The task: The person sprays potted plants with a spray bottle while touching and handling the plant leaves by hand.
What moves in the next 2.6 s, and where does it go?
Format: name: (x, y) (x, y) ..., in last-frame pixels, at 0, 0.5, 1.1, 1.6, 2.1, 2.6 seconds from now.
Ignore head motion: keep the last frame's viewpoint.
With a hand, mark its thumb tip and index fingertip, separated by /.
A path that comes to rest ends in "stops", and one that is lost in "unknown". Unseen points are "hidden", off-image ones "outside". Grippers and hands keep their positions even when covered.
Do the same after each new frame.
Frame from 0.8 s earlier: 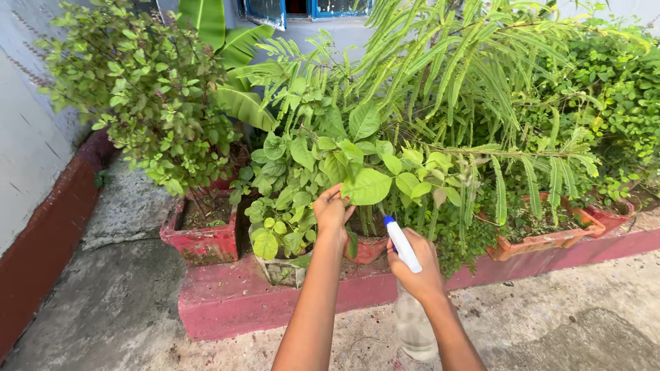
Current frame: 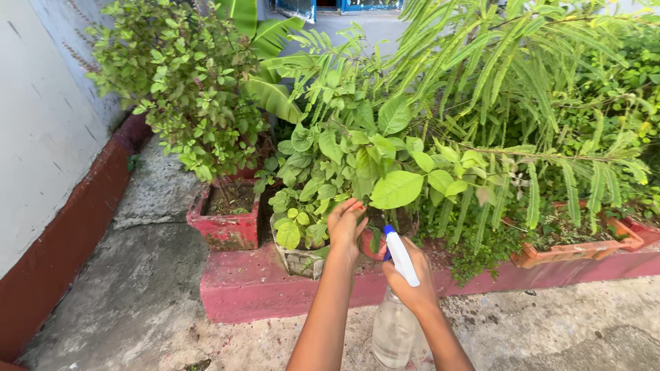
clear spray bottle with white and blue nozzle: (397, 306) (363, 309) (325, 288) (309, 245) (301, 225) (310, 210)
left hand: (357, 212)/(355, 200) (320, 229)/(318, 222) (284, 219)/(286, 211) (266, 185)/(267, 179) (281, 163)/(283, 158) (304, 161)/(308, 156)
right hand: (389, 263)/(385, 252) (352, 258)/(353, 251) (324, 241)/(326, 233) (302, 207)/(303, 200) (301, 187)/(302, 181) (314, 183)/(316, 173)

